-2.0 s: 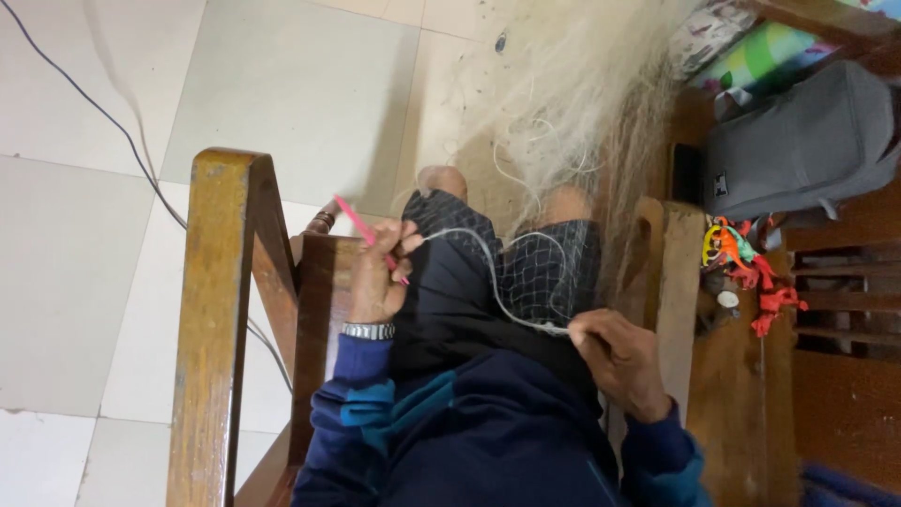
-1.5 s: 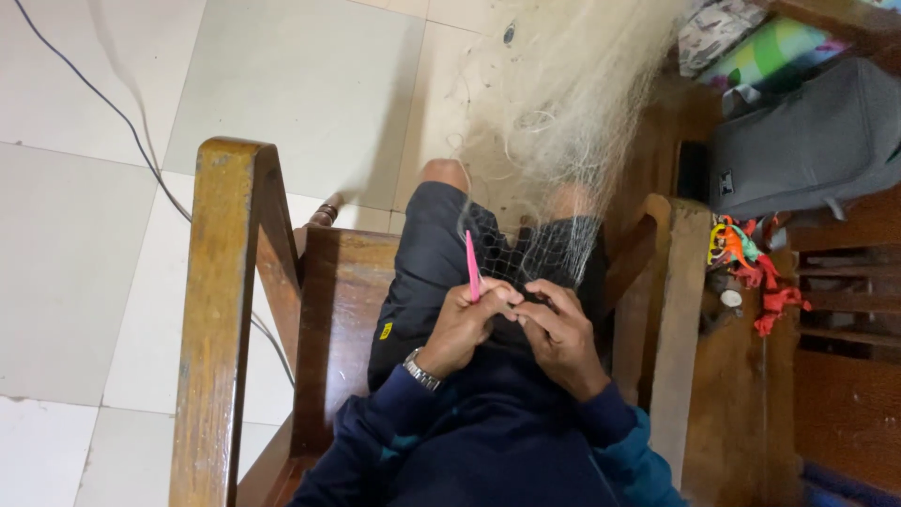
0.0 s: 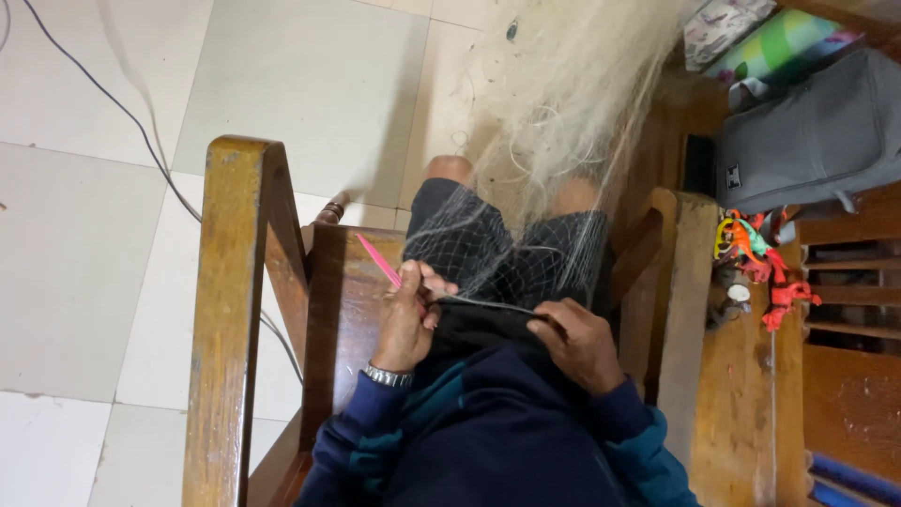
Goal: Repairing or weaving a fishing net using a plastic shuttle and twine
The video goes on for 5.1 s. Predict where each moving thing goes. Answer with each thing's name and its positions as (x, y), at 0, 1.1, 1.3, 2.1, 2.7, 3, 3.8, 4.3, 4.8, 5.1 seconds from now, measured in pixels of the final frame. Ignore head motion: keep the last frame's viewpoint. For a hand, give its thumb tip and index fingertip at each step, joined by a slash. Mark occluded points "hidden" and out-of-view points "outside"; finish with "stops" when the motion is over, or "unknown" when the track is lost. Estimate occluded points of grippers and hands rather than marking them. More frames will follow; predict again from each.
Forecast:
pink plastic netting shuttle: (389, 270) (409, 291) (379, 286) (334, 229) (372, 240) (414, 247) (384, 203) (352, 217) (312, 223) (346, 224)
translucent white fishing net: (577, 120) (573, 126) (577, 126) (514, 96) (541, 31) (558, 25) (546, 11) (534, 31) (537, 26) (536, 22)
left hand: (410, 266)/(427, 273) (439, 302)/(439, 290) (410, 285)/(411, 289) (361, 214)/(358, 211) (411, 228)/(407, 226) (455, 242)/(450, 238) (413, 213)/(404, 212) (392, 214)/(380, 217) (368, 216)/(353, 223) (397, 218)/(386, 225)
right hand: (531, 320)/(532, 312) (559, 355)/(553, 339) (563, 351)/(560, 337) (657, 239)/(661, 254) (557, 207)/(552, 186) (467, 280)/(465, 262) (520, 281)/(510, 279) (545, 259)/(541, 257) (533, 216)/(528, 220) (459, 267)/(467, 216)

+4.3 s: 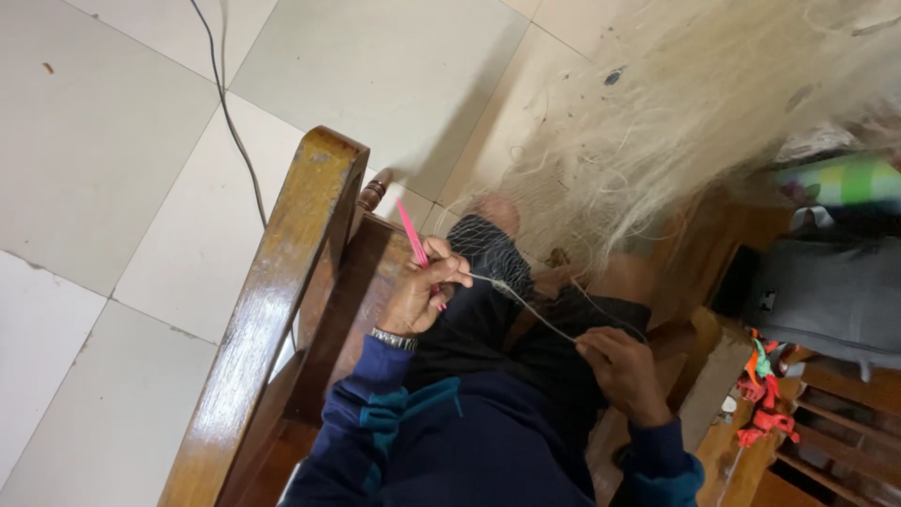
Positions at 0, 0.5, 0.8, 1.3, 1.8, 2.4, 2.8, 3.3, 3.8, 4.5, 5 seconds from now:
pink plastic netting shuttle: (420, 252) (389, 263) (420, 271) (392, 252) (468, 277) (497, 273) (460, 245) (422, 260) (421, 261) (459, 279) (466, 180)
translucent white fishing net: (662, 141) (673, 151) (677, 155) (657, 153) (664, 142) (673, 162) (671, 164) (659, 160) (641, 158) (662, 151) (696, 169)
left hand: (458, 262)/(446, 261) (443, 271)/(427, 274) (468, 281)/(456, 284) (436, 253)/(425, 255) (514, 297)/(501, 300) (534, 305)/(517, 304) (488, 255)/(482, 245) (456, 261)/(451, 265) (458, 261)/(450, 262) (500, 295)/(485, 303) (488, 188)/(486, 190)
right hand: (582, 346)/(578, 341) (589, 309)/(582, 308) (512, 347)/(534, 299) (604, 310)/(604, 302) (588, 343)/(594, 321) (557, 367)/(552, 357) (601, 379)/(596, 365) (576, 381)/(569, 371) (630, 368)/(626, 355) (517, 336)/(520, 340) (663, 463)/(653, 455)

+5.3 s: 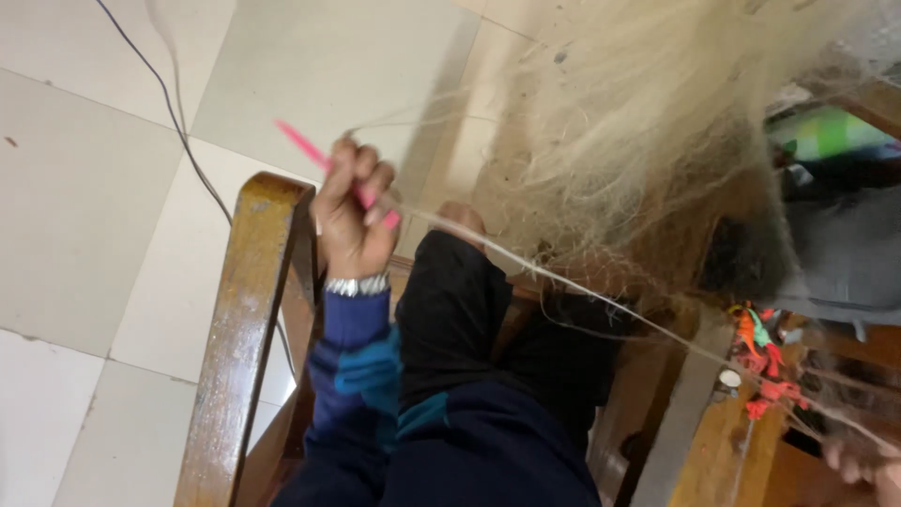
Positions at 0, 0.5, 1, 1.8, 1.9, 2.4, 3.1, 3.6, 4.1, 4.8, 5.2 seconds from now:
pink plastic netting shuttle: (336, 172) (256, 304) (285, 300) (385, 314) (403, 311) (437, 275) (359, 259) (434, 272) (408, 257) (401, 262) (405, 279)
translucent white fishing net: (641, 134) (592, 182) (590, 189) (596, 125) (595, 126) (618, 142) (605, 147) (641, 145) (627, 155) (618, 157) (614, 162)
left hand: (348, 157)/(345, 161) (303, 302)/(296, 308) (326, 297)/(321, 299) (430, 323)/(419, 324) (446, 321)/(438, 323) (477, 296)/(465, 290) (386, 251)/(393, 252) (458, 268)/(464, 269) (440, 260)/(444, 264) (421, 256)/(423, 258) (436, 278)/(433, 271)
right hand: (787, 419)/(804, 425) (715, 393)/(713, 391) (738, 397)/(721, 405) (588, 304)/(591, 283) (504, 344)/(504, 317) (507, 372)/(505, 351) (582, 336)/(573, 324) (514, 331)/(522, 304) (548, 332)/(541, 326) (579, 349)/(576, 343) (557, 375)/(556, 370)

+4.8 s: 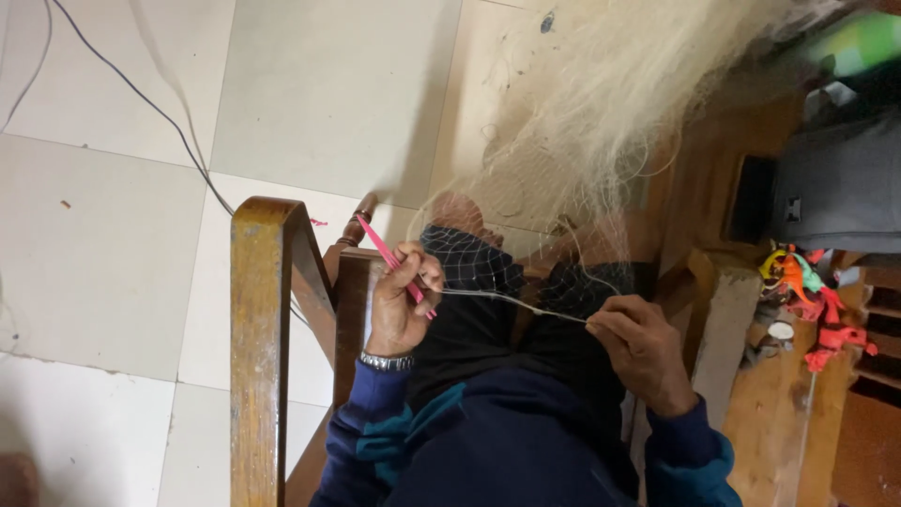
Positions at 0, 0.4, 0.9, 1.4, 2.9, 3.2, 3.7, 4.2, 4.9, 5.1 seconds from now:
pink plastic netting shuttle: (394, 265) (401, 280) (417, 288) (463, 301) (374, 337) (418, 298) (420, 278) (357, 302) (493, 299) (498, 307)
translucent white fishing net: (598, 120) (596, 125) (605, 128) (608, 119) (588, 151) (612, 158) (620, 145) (598, 140) (624, 118) (627, 123)
left hand: (413, 255)/(415, 257) (432, 275)/(429, 268) (446, 288)/(444, 282) (492, 311)/(487, 307) (406, 337)/(389, 344) (448, 314)/(451, 316) (440, 265)/(445, 273) (371, 291)/(380, 298) (536, 316)/(529, 312) (540, 325)/(533, 322)
right hand: (588, 327)/(585, 320) (571, 355)/(569, 350) (599, 330)/(590, 316) (509, 340)/(515, 320) (718, 314)/(722, 314) (778, 367)/(779, 347) (875, 431)/(884, 416) (803, 321)/(806, 312) (606, 315)/(611, 294) (546, 341)/(549, 329)

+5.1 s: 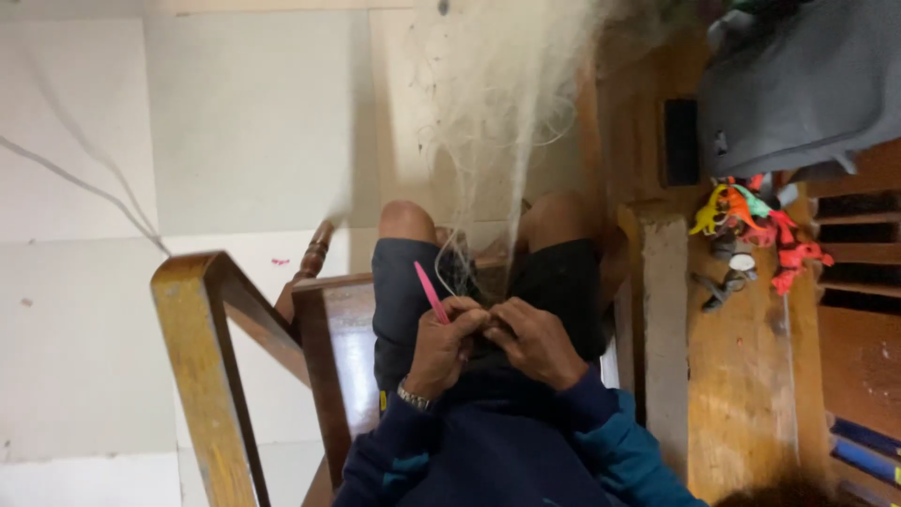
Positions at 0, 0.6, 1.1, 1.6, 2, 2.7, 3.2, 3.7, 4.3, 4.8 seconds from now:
pink plastic netting shuttle: (436, 306) (410, 334) (414, 342) (372, 357) (363, 360) (361, 340) (284, 344) (287, 326) (395, 346) (447, 344)
translucent white fishing net: (507, 99) (518, 119) (502, 135) (490, 186) (469, 177) (500, 194) (488, 202) (499, 188) (492, 162) (486, 168)
left hand: (480, 314)/(474, 312) (446, 334)/(437, 332) (431, 339)/(433, 338) (392, 343)/(393, 347) (387, 351)/(389, 355) (385, 340)/(382, 336) (294, 325)/(310, 329) (295, 310)/(300, 319) (445, 341)/(443, 333) (499, 358)/(498, 351)
right hand: (485, 328)/(486, 316) (487, 362)/(488, 360) (499, 351)/(494, 349) (511, 364)/(504, 355) (542, 348)/(538, 336) (510, 400)/(504, 395) (571, 382)/(567, 373) (575, 391)/(571, 387) (588, 339)/(594, 324) (521, 344)/(521, 345)

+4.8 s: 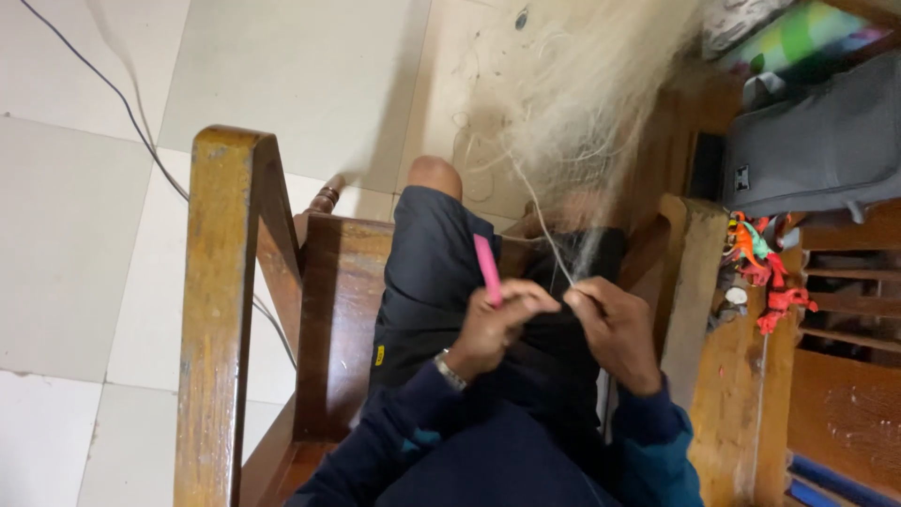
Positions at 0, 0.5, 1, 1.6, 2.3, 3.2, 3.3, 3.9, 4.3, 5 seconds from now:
pink plastic netting shuttle: (491, 280) (548, 180) (367, 208) (353, 198) (369, 183) (381, 199) (383, 208) (378, 230) (382, 232) (402, 232)
translucent white fishing net: (584, 106) (643, 89) (588, 83) (599, 94) (602, 70) (604, 76) (601, 73) (603, 66) (602, 57) (569, 48)
left hand: (543, 303)/(544, 296) (579, 180)/(586, 192) (412, 205)/(403, 209) (384, 182)/(388, 182) (390, 165)/(401, 160) (407, 191)/(411, 187) (419, 204)/(419, 203) (435, 230)/(420, 223) (439, 240)/(426, 234) (459, 247)/(447, 230)
right hand: (568, 294)/(567, 296) (612, 334)/(604, 338) (637, 314)/(634, 319) (650, 338)/(651, 348) (736, 289)/(732, 284) (733, 302)/(746, 295) (748, 295)/(757, 284) (786, 275)/(791, 256) (815, 272)/(819, 261) (476, 263)/(476, 241)

